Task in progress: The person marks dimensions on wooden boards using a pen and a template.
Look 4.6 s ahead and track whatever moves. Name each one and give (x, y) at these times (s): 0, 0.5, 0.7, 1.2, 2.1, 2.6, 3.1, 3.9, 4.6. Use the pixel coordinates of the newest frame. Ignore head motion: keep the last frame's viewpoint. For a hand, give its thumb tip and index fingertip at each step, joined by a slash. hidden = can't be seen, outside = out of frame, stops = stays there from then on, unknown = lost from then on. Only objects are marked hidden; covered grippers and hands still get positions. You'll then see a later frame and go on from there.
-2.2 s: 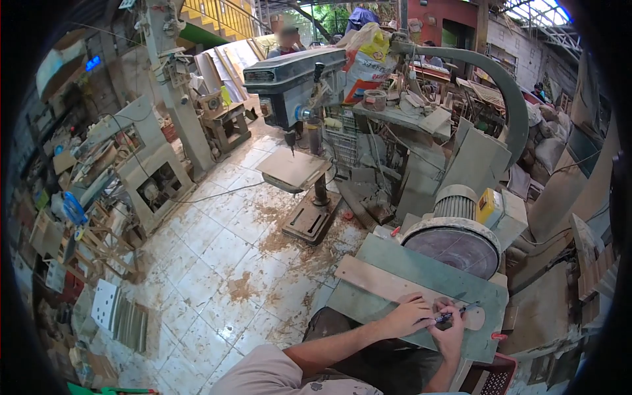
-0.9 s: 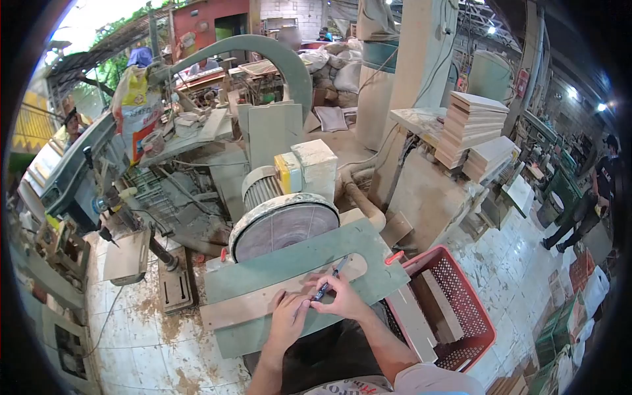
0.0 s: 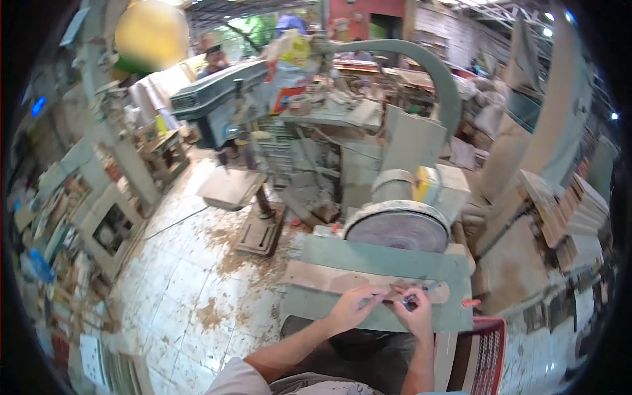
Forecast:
blue pen: (420, 293) (423, 290) (434, 285) (421, 293) (422, 293) (426, 288) hidden hidden hidden
left hand: (378, 299)/(383, 291) (263, 248)/(263, 245) (308, 274)/(306, 274) (368, 292)/(365, 291) (397, 298)/(397, 295) unknown
right hand: (393, 306)/(403, 297) (407, 293)/(405, 293) (408, 292)/(407, 287) (396, 302)/(405, 289) (395, 303)/(406, 293) (404, 295)/(407, 291) unknown

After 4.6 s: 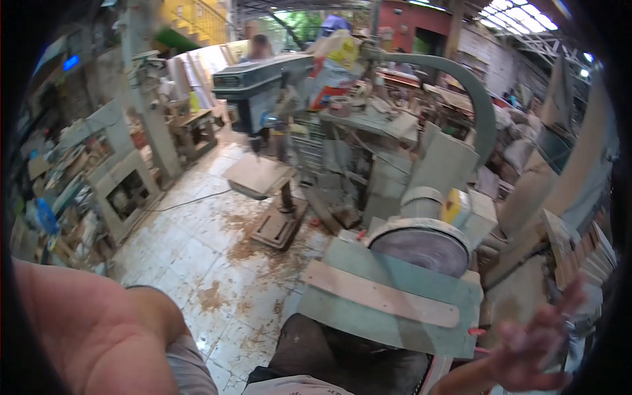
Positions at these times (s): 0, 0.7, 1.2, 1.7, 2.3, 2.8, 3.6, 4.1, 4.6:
right hand: (548, 367)/(578, 306) (408, 312)/(424, 307) (412, 312)/(424, 307) (412, 311)/(423, 306) (403, 315)/(415, 304) stops

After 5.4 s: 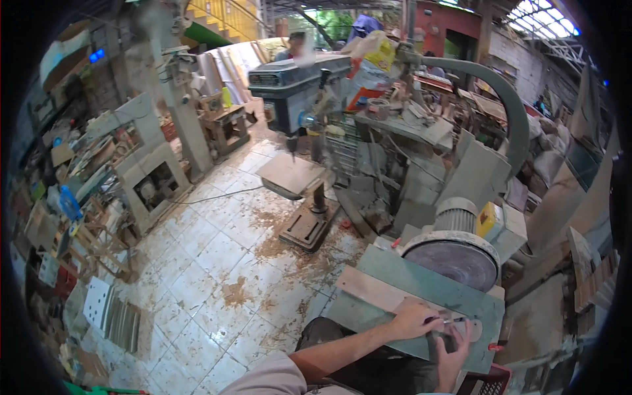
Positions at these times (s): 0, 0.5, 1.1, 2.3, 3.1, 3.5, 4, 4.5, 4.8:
right hand: (439, 340)/(467, 320) outside unknown

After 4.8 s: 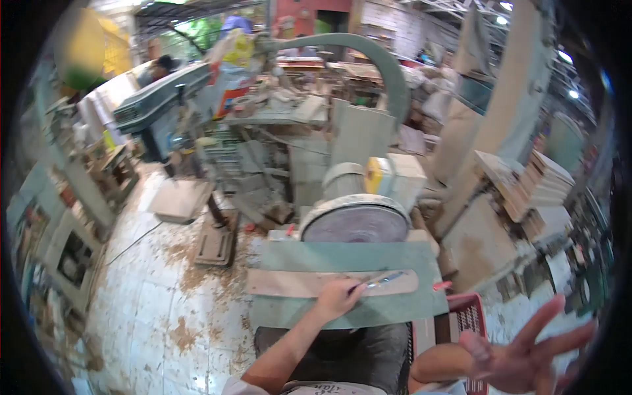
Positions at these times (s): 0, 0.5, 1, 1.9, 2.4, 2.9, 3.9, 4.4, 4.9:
blue pen: (386, 278) (389, 280) (386, 281) (388, 280) (384, 280) (384, 281) (384, 289) (386, 293) (384, 302)
left hand: (364, 288)/(359, 288) (363, 291)/(359, 292) (362, 287)/(354, 291) (362, 286)/(355, 289) (360, 284)/(354, 289) (360, 288)/(357, 288) (363, 291)/(360, 288) (364, 295)/(360, 294) (359, 302)/(359, 297)

